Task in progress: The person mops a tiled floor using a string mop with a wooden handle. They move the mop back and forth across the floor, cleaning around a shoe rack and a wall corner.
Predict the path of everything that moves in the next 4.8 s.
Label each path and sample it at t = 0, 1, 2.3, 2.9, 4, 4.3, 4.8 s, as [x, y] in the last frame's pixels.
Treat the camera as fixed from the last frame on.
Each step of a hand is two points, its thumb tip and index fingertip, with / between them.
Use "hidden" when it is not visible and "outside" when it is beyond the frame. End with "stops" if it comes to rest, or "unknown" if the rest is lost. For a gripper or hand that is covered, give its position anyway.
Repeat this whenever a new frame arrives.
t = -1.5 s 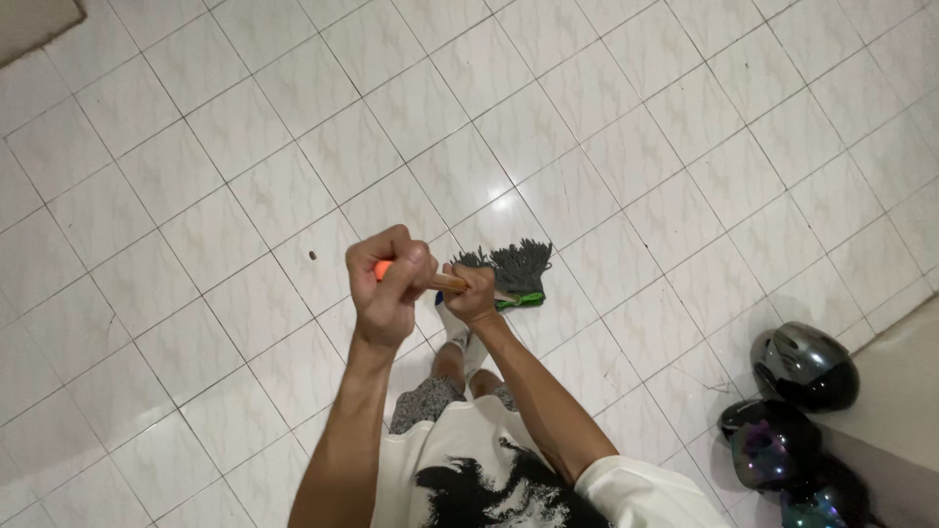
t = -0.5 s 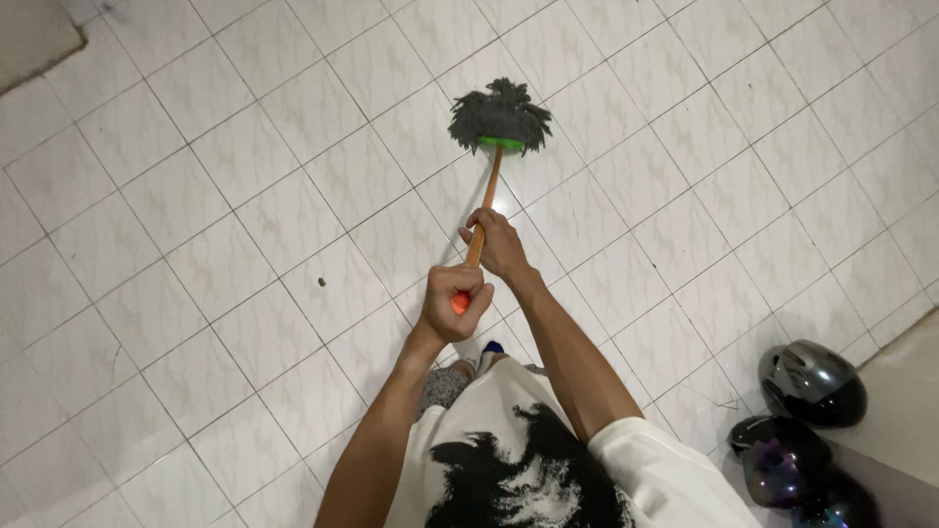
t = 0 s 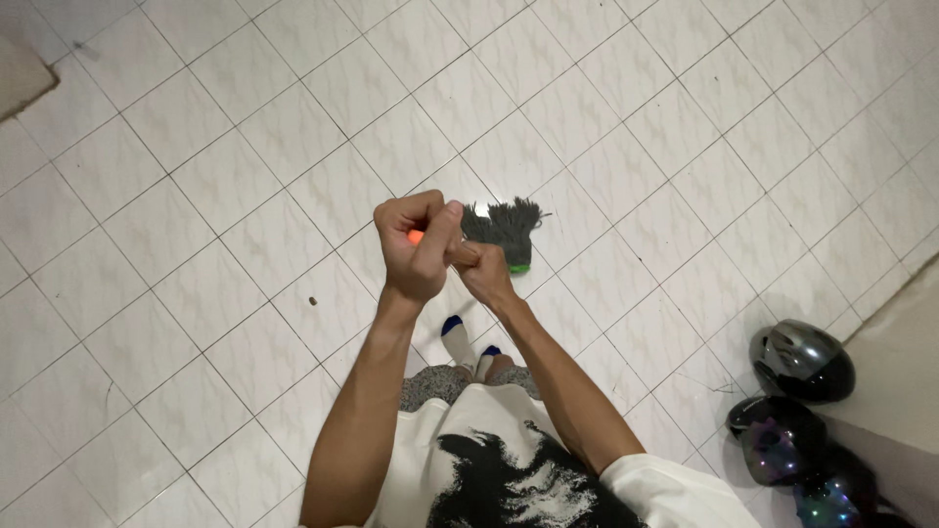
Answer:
string mop with wooden handle: [509, 246] [496, 154] [682, 164] [668, 111] [672, 223] [688, 232] [692, 97]
left hand: [452, 206]/[428, 246] [513, 218]/[485, 241] [659, 53]/[647, 98] [712, 108]/[695, 143] [676, 172]/[659, 216] [697, 166]/[681, 201] [759, 158]/[739, 189]
right hand: [454, 259]/[457, 264] [467, 188]/[481, 205] [568, 191]/[581, 196] [583, 159]/[603, 169] [576, 243]/[577, 243] [586, 235]/[591, 238] [619, 156]/[636, 169]

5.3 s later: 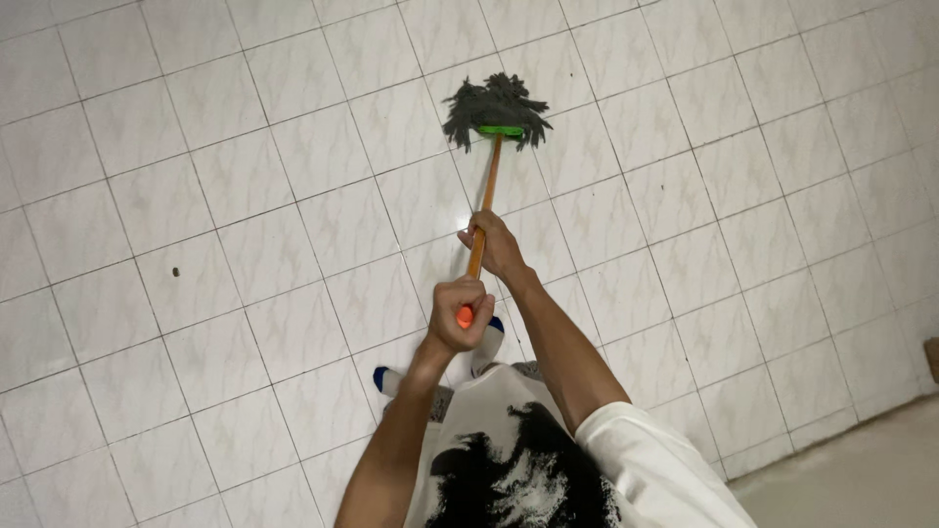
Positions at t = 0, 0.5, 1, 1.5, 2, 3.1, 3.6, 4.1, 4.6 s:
string mop with wooden handle: [499, 128] [541, 248] [570, 284] [548, 124] [521, 178] [550, 238] [619, 81] [699, 134] [738, 235]
left hand: [488, 293]/[468, 310] [486, 206]/[457, 251] [536, 230]/[510, 258] [527, 296]/[507, 303] [531, 309]/[510, 325] [555, 277]/[523, 297] [629, 269]/[612, 276] [680, 154]/[664, 191] [721, 117]/[704, 147]
right hand: [460, 235]/[473, 232] [467, 256]/[478, 268] [493, 259]/[498, 273] [497, 226]/[508, 224] [491, 254]/[493, 254] [494, 238]/[504, 252] [565, 210]/[575, 202] [586, 185]/[600, 195] [617, 222]/[625, 233]

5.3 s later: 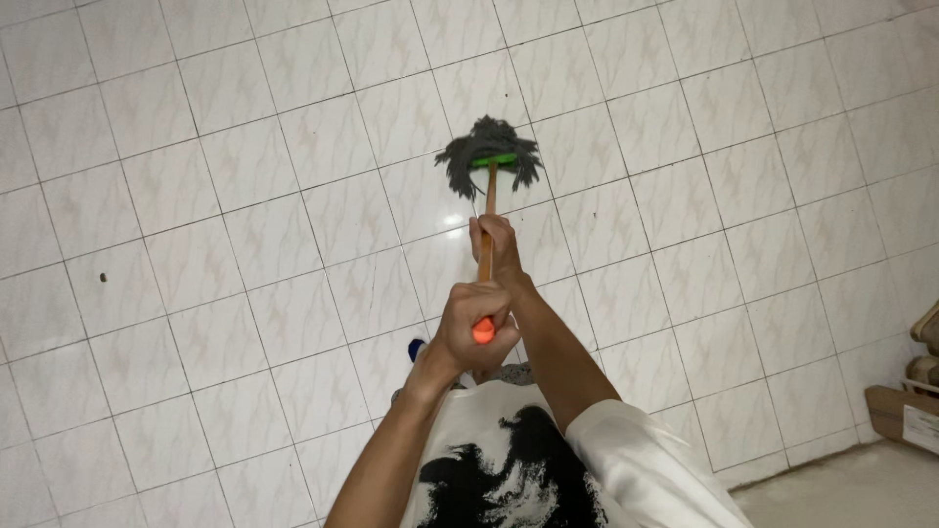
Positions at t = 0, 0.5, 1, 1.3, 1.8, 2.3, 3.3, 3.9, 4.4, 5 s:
string mop with wooden handle: [491, 157] [479, 190] [452, 354] [456, 361] [461, 213] [525, 134] [694, 235] [668, 96] [673, 210] [696, 319]
left hand: [500, 319]/[479, 322] [436, 332]/[413, 342] [338, 300]/[318, 333] [353, 310]/[344, 340] [421, 320]/[393, 349] [500, 271]/[483, 300] [678, 204]/[652, 243] [673, 259]/[652, 274] [689, 276]/[659, 300] [703, 222]/[674, 251]
right hand: [472, 217]/[485, 234] [451, 238]/[451, 252] [387, 324]/[394, 327] [388, 310]/[395, 317] [414, 250]/[431, 266] [464, 227]/[486, 236] [592, 230]/[594, 250] [600, 193]/[615, 206] [593, 240]/[612, 260] [595, 261]/[595, 271]

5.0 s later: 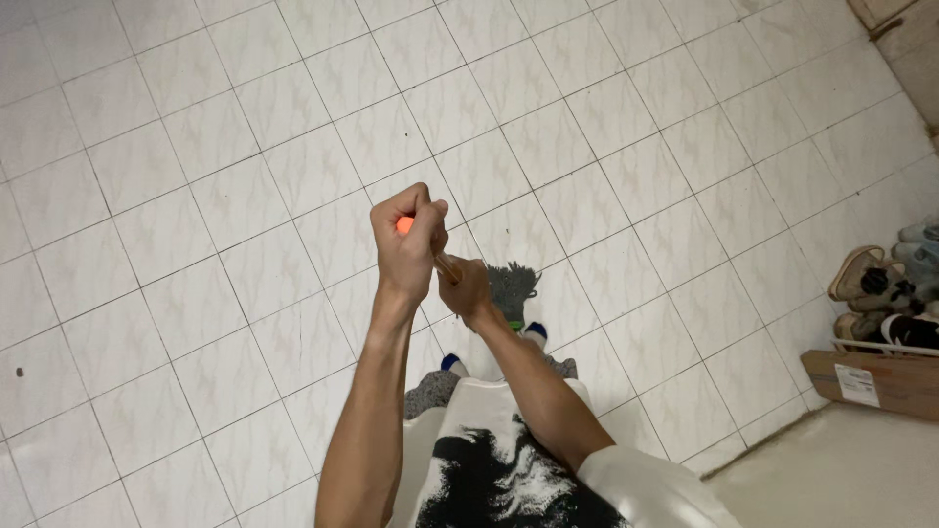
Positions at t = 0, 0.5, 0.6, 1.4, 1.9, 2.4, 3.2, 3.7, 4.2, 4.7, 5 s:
string mop with wooden handle: [509, 301] [552, 141] [562, 115] [630, 98] [664, 158] [626, 55] [641, 109] [679, 192] [683, 51] outside [772, 19]
left hand: [437, 205]/[414, 235] [548, 202]/[526, 229] [555, 202]/[536, 226] [624, 107]/[611, 141] [626, 46]/[614, 83] [655, 130]/[642, 150] [649, 154]/[635, 185] [673, 134]/[656, 169] [713, 137]/[701, 156] [740, 83]/[734, 102] outside/[787, 3]
right hand: [440, 265]/[442, 274] [501, 185]/[511, 205] [508, 182]/[521, 199] [550, 162]/[572, 177] [560, 171]/[566, 184] [567, 135]/[582, 149] [567, 180]/[588, 194] [588, 205]/[590, 217] [619, 135]/[635, 151] [648, 98]/[665, 101] [670, 86]/[691, 96]

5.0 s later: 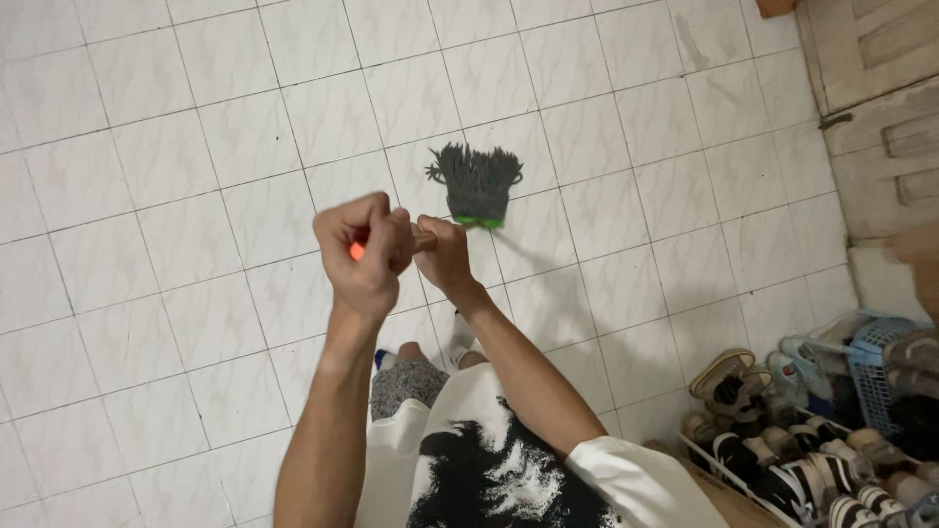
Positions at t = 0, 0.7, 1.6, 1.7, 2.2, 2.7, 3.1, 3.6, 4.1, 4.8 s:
string mop with wooden handle: [477, 207] [506, 256] [493, 153] [478, 186] [413, 335] [438, 249] [530, 126] [625, 155] [694, 238] [669, 60]
left hand: [397, 214]/[369, 257] [451, 213]/[424, 234] [447, 285]/[423, 305] [423, 288]/[397, 314] [312, 260]/[277, 297] [387, 330]/[357, 351] [480, 304]/[461, 313] [599, 205]/[580, 230] [700, 147]/[683, 168] [674, 235]/[662, 243]
right hand: [411, 227]/[434, 244] [441, 233]/[445, 242] [442, 229]/[456, 233] [423, 238]/[445, 250] [351, 295]/[366, 309] [408, 258]/[422, 276] [474, 222]/[485, 229] [539, 197]/[558, 214] [587, 217]/[588, 226] [599, 171]/[613, 178]

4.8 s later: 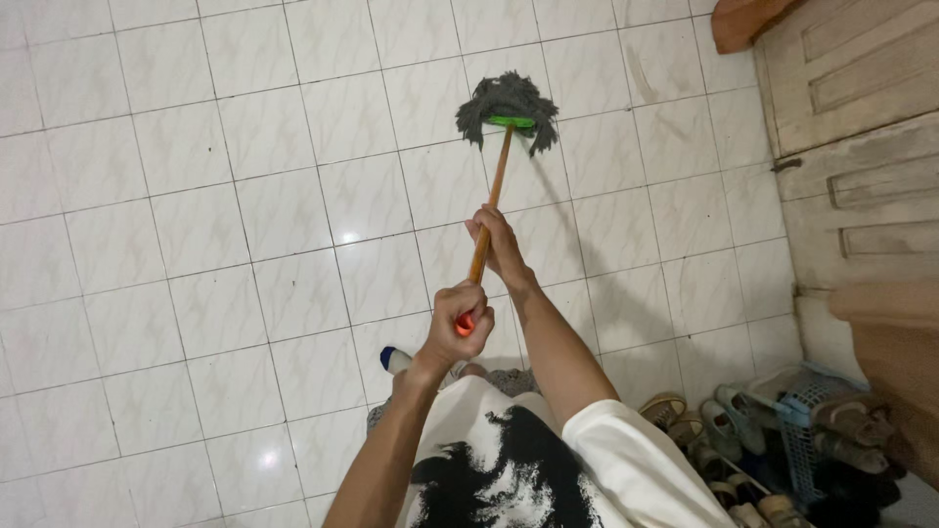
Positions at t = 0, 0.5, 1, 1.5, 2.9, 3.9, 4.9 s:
string mop with wooden handle: [511, 119] [472, 217] [438, 301] [343, 186] [443, 313] [581, 116] [657, 220]
left hand: [485, 309]/[466, 318] [415, 286]/[390, 310] [290, 203]/[277, 252] [290, 290]/[255, 322] [309, 227]/[292, 280] [565, 221]/[543, 260] [704, 192]/[673, 243]
right hand: [467, 221]/[481, 229] [417, 257]/[433, 267] [355, 274]/[363, 287] [333, 216]/[351, 236] [399, 265]/[391, 272] [517, 191]/[532, 198] [556, 225]/[560, 233]

